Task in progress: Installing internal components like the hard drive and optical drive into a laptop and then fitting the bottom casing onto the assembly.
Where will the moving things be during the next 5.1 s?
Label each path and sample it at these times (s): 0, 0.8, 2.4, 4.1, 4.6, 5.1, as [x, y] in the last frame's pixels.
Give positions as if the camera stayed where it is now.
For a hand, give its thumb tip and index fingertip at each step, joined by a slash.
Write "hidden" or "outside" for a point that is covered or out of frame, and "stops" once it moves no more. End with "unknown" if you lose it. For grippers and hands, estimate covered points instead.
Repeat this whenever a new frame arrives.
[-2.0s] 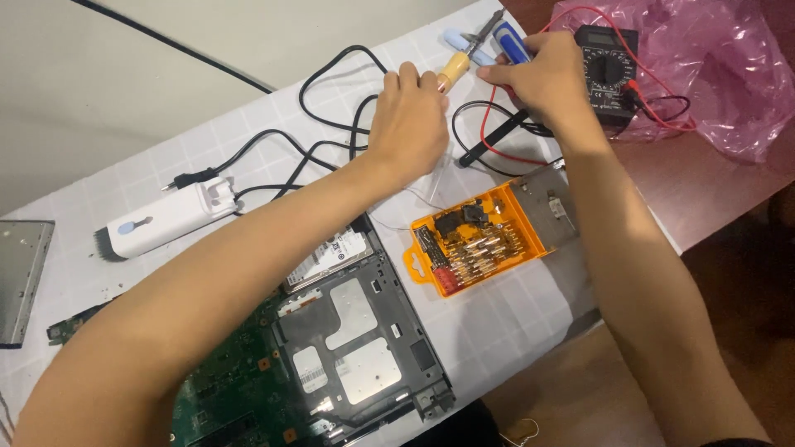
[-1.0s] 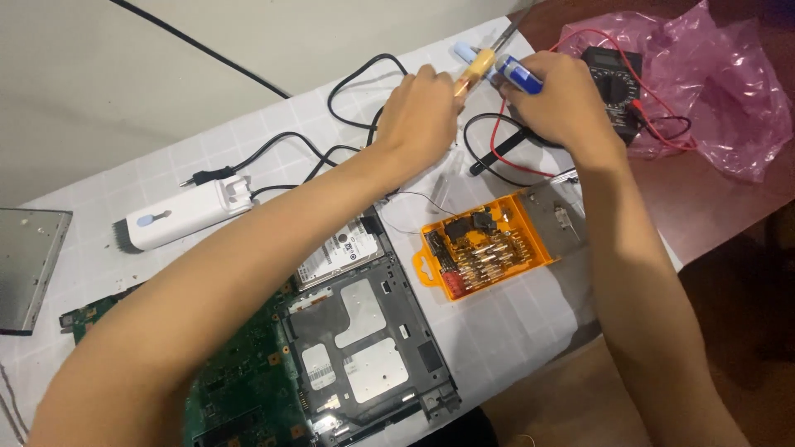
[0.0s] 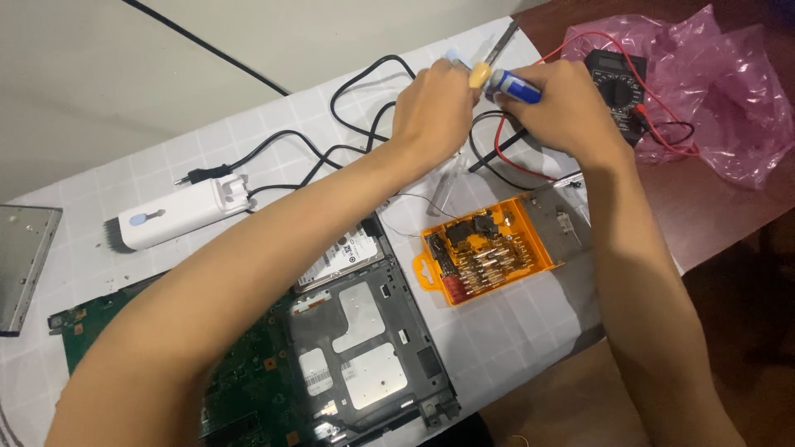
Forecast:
soldering iron with wooden handle: [479, 75] [480, 71] [448, 115] stops
blue-handled screwdriver: [519, 88] [520, 84] [554, 61] [442, 122] [449, 219] [470, 317]
small light blue tool: [460, 62] hidden [402, 119] stops
optical drive: [24, 268] [24, 268] hidden hidden [243, 281] [284, 338]
left hand: [473, 89]/[460, 98] [497, 98]/[460, 81] [240, 72]/[217, 86] unknown
right hand: [504, 99]/[526, 115] [498, 96]/[534, 112] [522, 71]/[521, 56] [387, 142]/[384, 132] [382, 235]/[380, 245] [421, 336]/[411, 282]

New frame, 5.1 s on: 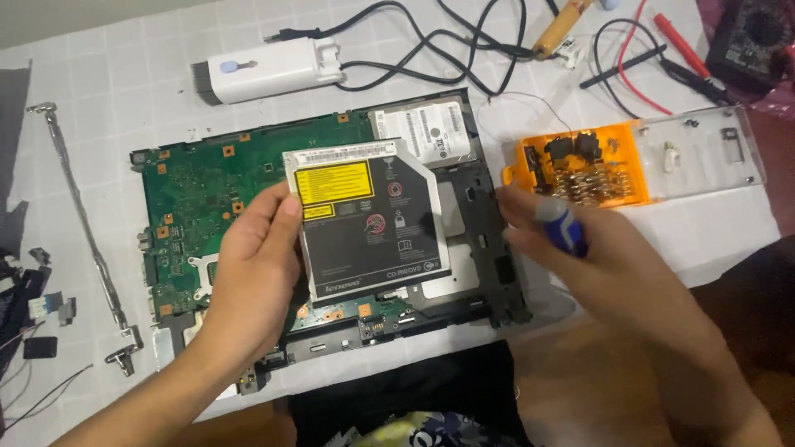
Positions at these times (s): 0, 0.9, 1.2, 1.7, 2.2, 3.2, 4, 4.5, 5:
blue-handled screwdriver: [565, 232] [605, 176] [638, 225] [621, 220] [652, 200] [664, 217] [700, 242] [706, 236] [713, 229]
optical drive: [366, 220] [508, 224] [489, 256] [491, 235] [520, 242] [523, 248] [562, 234] [572, 227] [571, 232]
left hand: [296, 200]/[321, 181] [420, 250]/[460, 246] [450, 310]/[445, 318] [333, 277]/[345, 252] [202, 286]/[203, 263] [196, 291]/[207, 274] [179, 303]/[191, 279] stops
right hand: [512, 241]/[499, 192] [554, 180]/[521, 185] [565, 242]/[546, 188] [556, 248]/[552, 206] [591, 237]/[578, 194] [594, 241]/[586, 209] [642, 231]/[624, 188] [644, 234]/[637, 194] [642, 235]/[624, 196]

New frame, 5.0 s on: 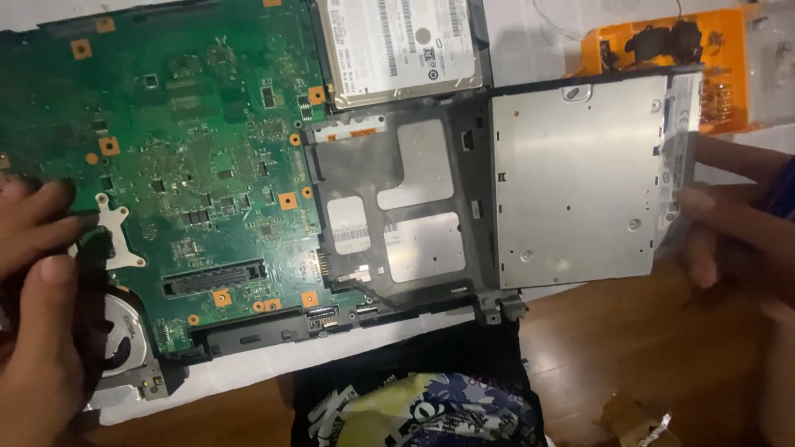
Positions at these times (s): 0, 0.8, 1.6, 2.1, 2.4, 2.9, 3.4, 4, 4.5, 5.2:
blue-handled screwdriver: [783, 192] [774, 165] [781, 161] [776, 164] [759, 162] [762, 154] [770, 155] [765, 161] [729, 176] [676, 197]
optical drive: [590, 180] [567, 179] [571, 174] [562, 174] [554, 171] [571, 172] [576, 173] [579, 174] [631, 169] [499, 205]
left hand: [51, 257]/[79, 223] [184, 269]/[176, 212] [418, 72]/[434, 102] [440, 71]/[458, 84] [442, 107]/[482, 78] [459, 112]/[492, 75] [454, 92]/[489, 80] [445, 82]/[485, 76] [557, 160]/outside [386, 153]/[451, 146]
right hand: [684, 193]/[669, 138] [659, 183]/[655, 139] [669, 177]/[658, 129] [665, 177]/[656, 138] [658, 171]/[651, 123] [673, 152]/[664, 133] [674, 156]/[659, 126] [676, 159]/[668, 128] [709, 134]/[699, 94] [605, 203]/[601, 254]

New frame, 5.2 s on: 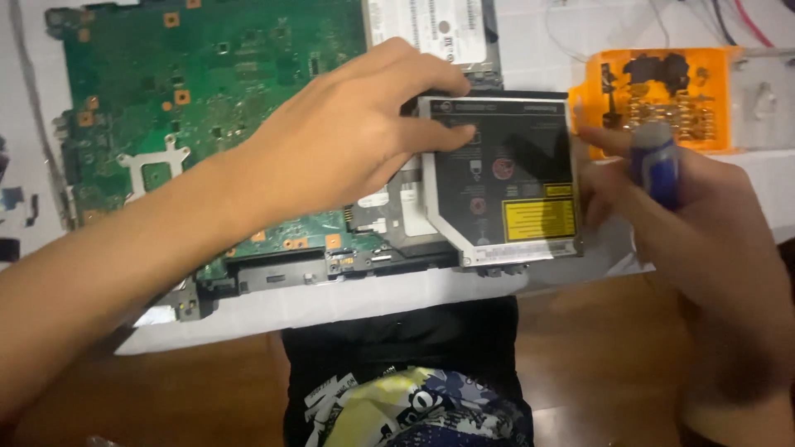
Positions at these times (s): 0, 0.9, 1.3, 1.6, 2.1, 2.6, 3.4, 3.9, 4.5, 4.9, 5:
blue-handled screwdriver: [657, 170] [656, 149] [666, 139] [661, 133] [693, 138] [702, 135] [613, 123] [588, 110] [588, 112] [577, 109] [576, 108]
optical drive: [503, 176] [522, 154] [530, 155] [531, 153] [548, 168] [553, 161] [483, 154] [463, 150] [473, 154] [462, 158] [461, 158]
orange screwdriver bit case: [658, 99] [675, 76] [677, 59] [677, 59] [673, 47] [668, 38] [611, 44] [597, 40] stops
left hand: [407, 129]/[463, 121] [450, 123]/[479, 102] [423, 117]/[489, 77] [423, 96]/[471, 61] [354, 65]/[372, 26] [168, 147]/[159, 105] [122, 151]/[126, 131] [123, 152]/[124, 132] stops
right hand: [597, 178]/[594, 224] [599, 160]/[602, 114] [606, 145]/[594, 100] [606, 143]/[598, 116] [627, 134]/[625, 92] [631, 133]/[627, 83] [554, 144]/[562, 62] [532, 144]/[516, 55] [535, 156]/[524, 77] [536, 154]/[510, 68] [537, 156]/[509, 69]

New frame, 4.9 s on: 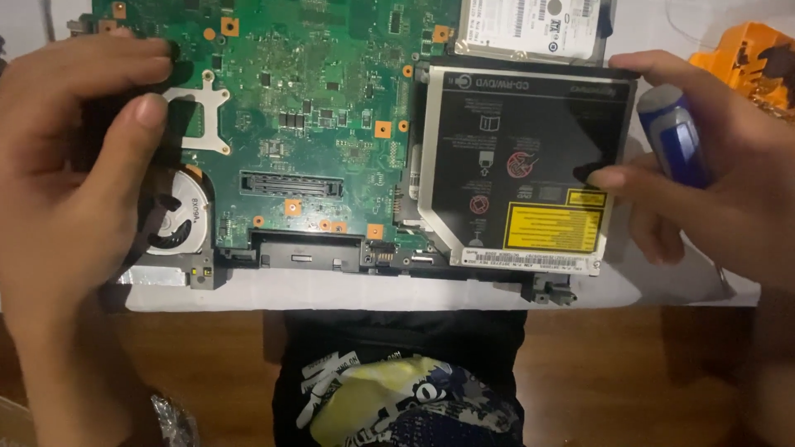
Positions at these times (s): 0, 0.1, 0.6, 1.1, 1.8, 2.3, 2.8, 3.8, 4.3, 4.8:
blue-handled screwdriver: [674, 143] [674, 141] [692, 117] [706, 92] [756, 132] [788, 129] outside [731, 181] [686, 192] [708, 222]
optical drive: [523, 166] [523, 166] [519, 168] [532, 158] [589, 175] [610, 176] [604, 182] [591, 200] [557, 168] [622, 239]
left hand: [149, 95]/[154, 67] [150, 96]/[154, 67] [147, 98]/[152, 67] [147, 89]/[155, 66] [149, 103]/[157, 69] [146, 107]/[153, 74] [129, 108]/[143, 75] [150, 103]/[161, 78] stops
right hand: [610, 181]/[606, 78] [611, 184]/[606, 79] [615, 134]/[613, 76] [631, 106]/[630, 59] [686, 141]/[680, 95] [700, 147]/[717, 78] [693, 202]/[695, 88] [675, 209]/[691, 230] [626, 216]/[632, 200] [718, 219]/[661, 197]

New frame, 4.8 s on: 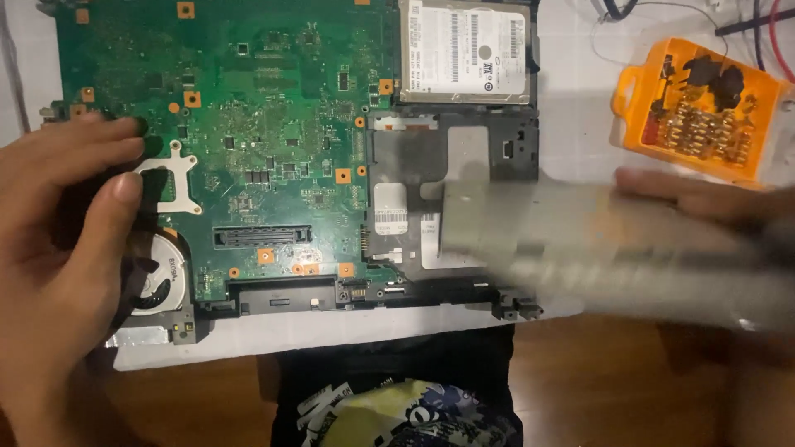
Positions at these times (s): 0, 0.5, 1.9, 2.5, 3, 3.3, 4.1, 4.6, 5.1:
blue-handled screwdriver: [654, 228] [679, 264] [610, 260] [594, 259] [572, 250] [584, 203] [616, 80] [626, 63] [622, 63]
optical drive: [590, 246] [549, 222] [504, 198] [477, 195] [460, 199] [439, 191] stops
left hand: [123, 174]/[132, 146] [119, 170]/[126, 145] [118, 174]/[127, 145] [116, 167]/[123, 140] [138, 162]/[141, 153] [124, 171]/[133, 155] [114, 184]/[43, 87] outside outside
right hand: [675, 218]/[623, 201] [644, 270]/[648, 199] [601, 198]/[550, 217] [594, 215]/[507, 228] [556, 207]/[483, 218] [708, 99]/[581, 37] outside/[526, 27] outside/[520, 33] outside/[523, 26]

